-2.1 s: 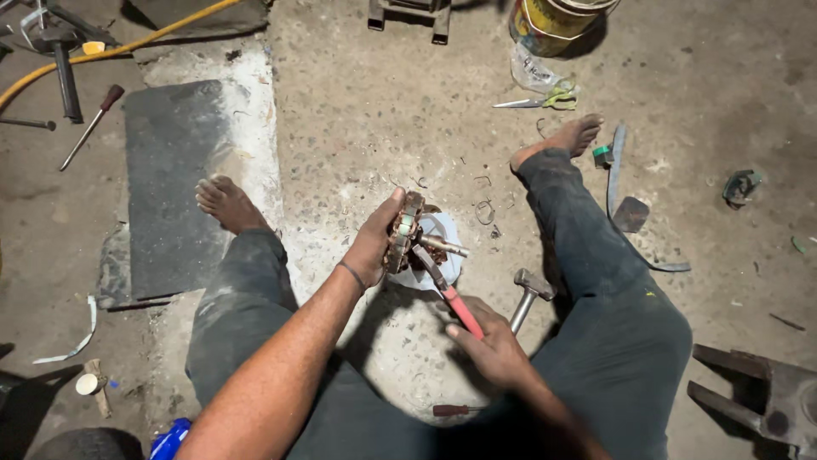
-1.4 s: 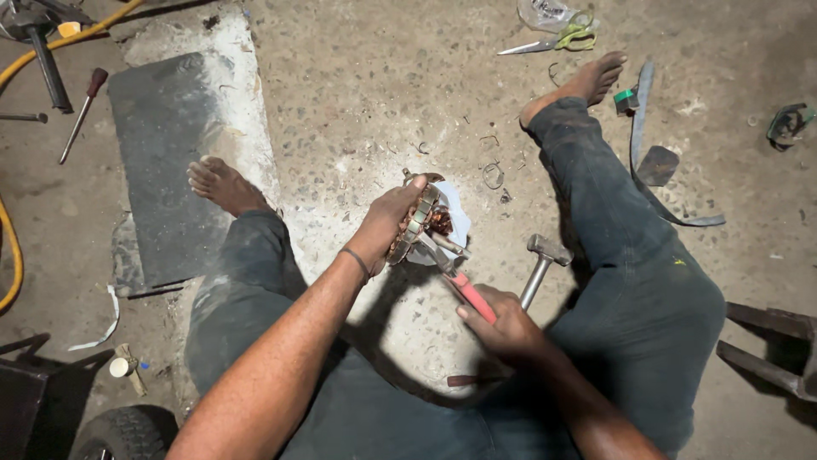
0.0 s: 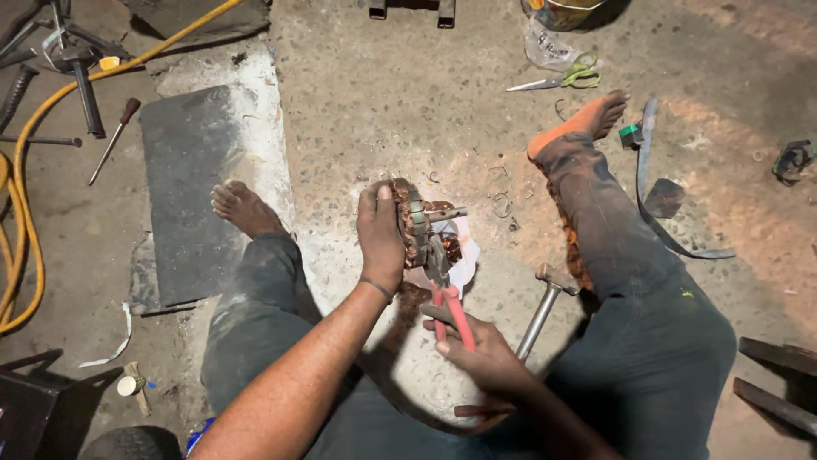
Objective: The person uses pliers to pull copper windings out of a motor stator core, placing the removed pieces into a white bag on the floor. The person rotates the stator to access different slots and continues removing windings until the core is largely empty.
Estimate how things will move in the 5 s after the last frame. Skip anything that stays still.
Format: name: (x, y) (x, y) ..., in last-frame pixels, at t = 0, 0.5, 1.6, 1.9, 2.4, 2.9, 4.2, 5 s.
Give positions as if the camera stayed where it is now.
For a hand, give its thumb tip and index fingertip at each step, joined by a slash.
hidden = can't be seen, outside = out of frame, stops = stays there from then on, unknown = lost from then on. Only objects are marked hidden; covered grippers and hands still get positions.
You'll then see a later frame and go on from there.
motor stator with copper windings: (410, 224) (425, 224) (392, 185) (387, 187) (433, 231) (413, 244) (387, 233) (378, 242)
red-handled pliers: (446, 294) (475, 289) (485, 277) (486, 289) (489, 229) (458, 247) (455, 289) (446, 297)
left hand: (384, 189)/(391, 185) (411, 197)/(416, 188) (368, 154)/(371, 162) (364, 159)/(367, 168) (407, 194)/(422, 201) (400, 207)/(434, 222) (396, 211)/(396, 188) (399, 226)/(401, 207)
right hand: (441, 348)/(431, 313) (468, 349)/(469, 364) (481, 317)/(493, 308) (487, 328)/(499, 314) (463, 275)/(453, 243) (450, 312)/(441, 268) (477, 346)/(456, 321) (453, 337)/(441, 314)

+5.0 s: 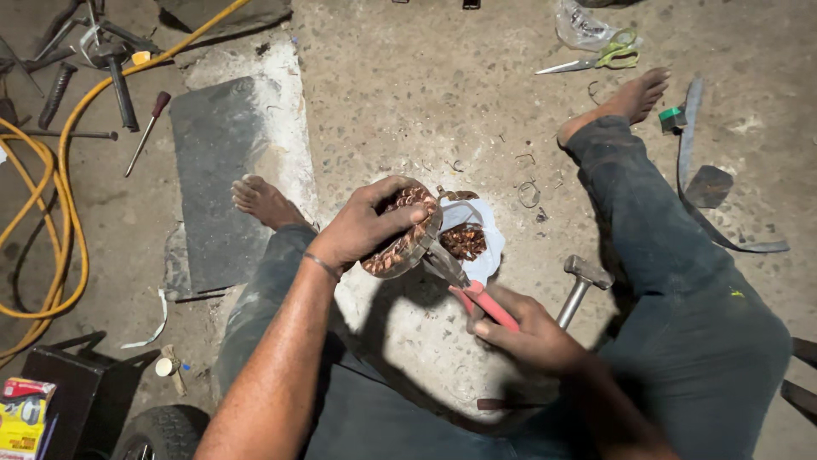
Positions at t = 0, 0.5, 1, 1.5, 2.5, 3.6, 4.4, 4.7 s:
motor stator with copper windings: (401, 231) (413, 219) (434, 204) (437, 193) (415, 191) (452, 254) (433, 229) (430, 226)
red-handled pliers: (470, 289) (471, 291) (479, 274) (483, 280) (502, 275) (502, 250) (484, 277) (489, 281)
left hand: (422, 215)/(424, 196) (407, 173)/(419, 185) (442, 173)/(415, 173) (421, 152)/(414, 160) (407, 154)/(386, 168) (462, 201)/(473, 224) (439, 193)/(457, 189) (451, 204)/(453, 192)
right hand: (478, 330)/(465, 305) (465, 326)/(468, 301) (469, 312)/(478, 311) (491, 323)/(470, 332) (506, 309)/(508, 306) (490, 303)/(475, 269) (491, 323)/(477, 294) (500, 330)/(484, 295)

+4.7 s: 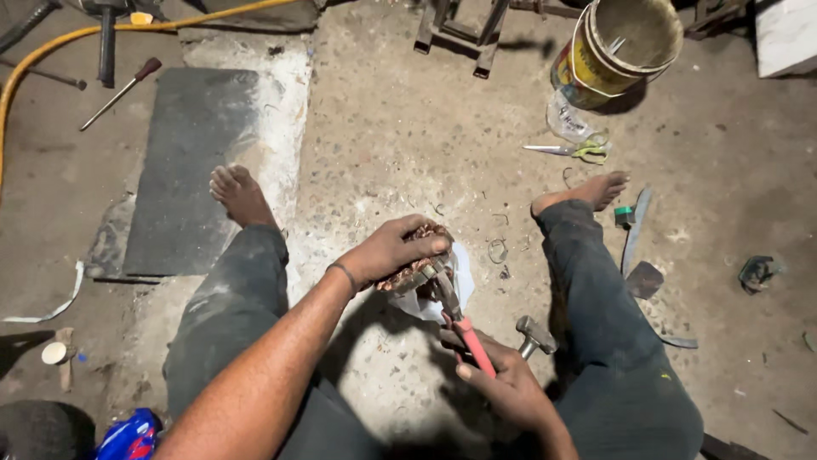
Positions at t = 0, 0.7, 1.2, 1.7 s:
motor stator with copper windings: (416, 259) (420, 262) (420, 234) (427, 250)
red-handled pliers: (460, 323) (459, 317) (468, 301) (470, 305)
left hand: (443, 243)/(442, 233) (448, 235)/(442, 237) (464, 240)/(403, 192) (441, 204)/(410, 220)
right hand: (462, 373)/(451, 336) (447, 358)/(449, 346) (466, 332)/(477, 319) (451, 339)/(460, 327)

